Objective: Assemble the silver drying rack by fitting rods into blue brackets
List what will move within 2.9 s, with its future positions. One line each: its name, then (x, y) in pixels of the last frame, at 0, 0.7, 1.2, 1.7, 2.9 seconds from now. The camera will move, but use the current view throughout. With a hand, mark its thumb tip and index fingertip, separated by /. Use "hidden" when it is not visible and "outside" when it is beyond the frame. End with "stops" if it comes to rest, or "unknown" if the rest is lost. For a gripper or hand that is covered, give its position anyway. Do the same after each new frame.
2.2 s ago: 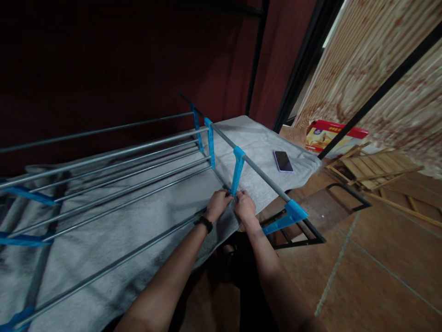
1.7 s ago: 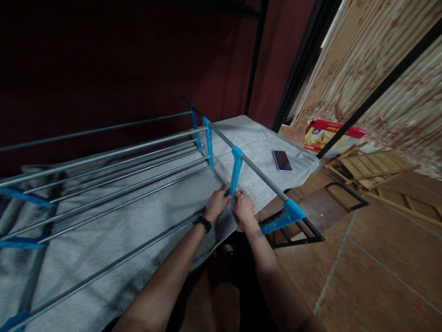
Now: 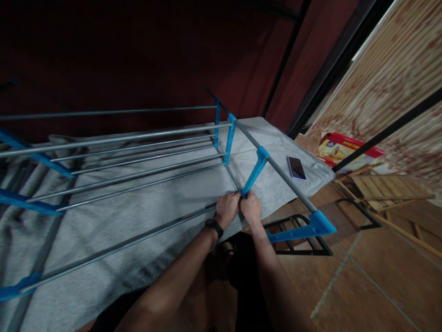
right hand: (246, 200)/(245, 195) (246, 201)/(244, 194) (256, 183)/(243, 182) (249, 180)/(245, 188) (249, 181)/(244, 189)

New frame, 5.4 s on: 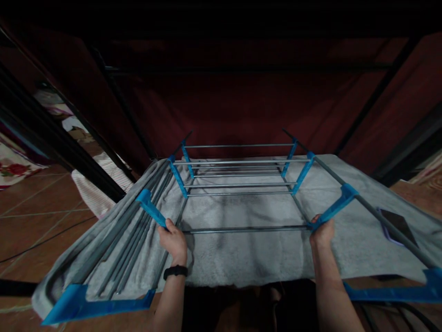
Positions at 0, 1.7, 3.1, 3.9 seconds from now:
silver rack frame with blue brackets: (240, 187) (243, 195) (243, 200) (237, 204)
left hand: (168, 221)/(171, 226) (182, 233)/(174, 230) (181, 243)/(176, 232) (179, 245)/(177, 233)
right hand: (329, 217)/(318, 218) (297, 247)/(296, 242) (294, 254)/(290, 247) (291, 255)/(286, 247)

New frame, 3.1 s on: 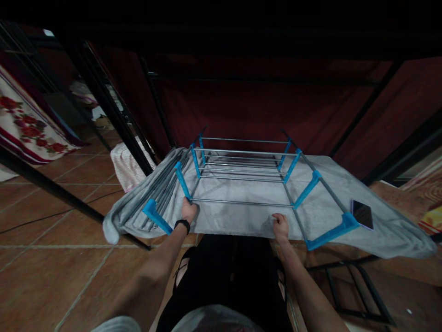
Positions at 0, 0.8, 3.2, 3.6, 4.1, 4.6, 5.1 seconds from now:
left hand: (194, 206)/(190, 198) (193, 206)/(191, 199) (203, 236)/(207, 230) (170, 242)/(166, 235) (176, 234)/(176, 230) (178, 232)/(178, 229) (180, 231)/(180, 230)
right hand: (275, 221)/(273, 217) (273, 222)/(271, 218) (293, 257)/(294, 251) unknown

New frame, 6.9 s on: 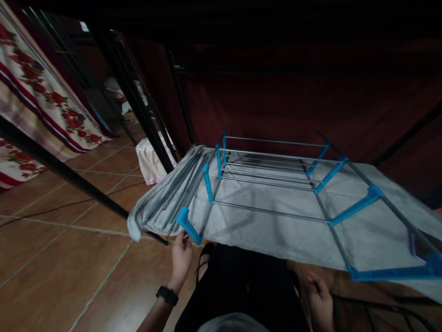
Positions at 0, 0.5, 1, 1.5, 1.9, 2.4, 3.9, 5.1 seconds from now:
silver metal rod: hidden hidden (186, 181) (189, 183) (186, 169) (180, 140) (265, 227) (271, 226)
right hand: (309, 281)/(308, 275) (285, 242)/(280, 231) (284, 241)/(279, 230) (284, 241)/(279, 231) (284, 241)/(279, 230) (284, 242)/(279, 230) (286, 222)/(286, 224) (282, 226)/(282, 226)

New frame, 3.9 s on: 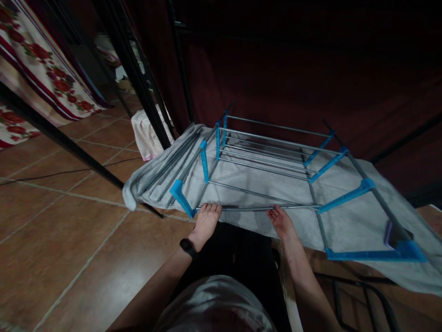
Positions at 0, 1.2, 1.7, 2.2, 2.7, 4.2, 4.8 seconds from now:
left hand: (215, 212)/(220, 213) (228, 206)/(230, 205) (229, 207)/(231, 205) (223, 205)/(228, 201) (222, 204)/(228, 200) (227, 204)/(235, 199) (237, 210)/(244, 205)
right hand: (276, 206)/(276, 208) (272, 209)/(271, 210) (271, 209)/(271, 210) (273, 209)/(273, 210) (291, 209)/(290, 208) (290, 209)/(290, 211) (292, 211)/(290, 214)

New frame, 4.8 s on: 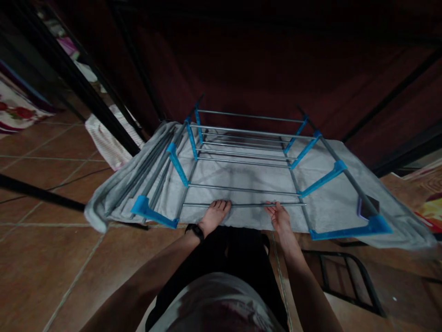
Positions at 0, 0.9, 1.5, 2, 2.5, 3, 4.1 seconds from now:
silver metal rod: (245, 205) (245, 205) (244, 205) (246, 206) (242, 199) (248, 196) (250, 194)
left hand: (222, 211)/(229, 204) (222, 212)/(230, 204) (222, 211)/(230, 203) (223, 211)/(230, 203) (221, 200)/(227, 193) (225, 194)/(230, 188) (224, 191)/(229, 186)
right hand: (276, 202)/(275, 205) (274, 204)/(274, 204) (276, 203)/(275, 205) (275, 204)/(275, 206) (277, 203)/(276, 205) (268, 200)/(269, 199) (268, 195)/(269, 196)

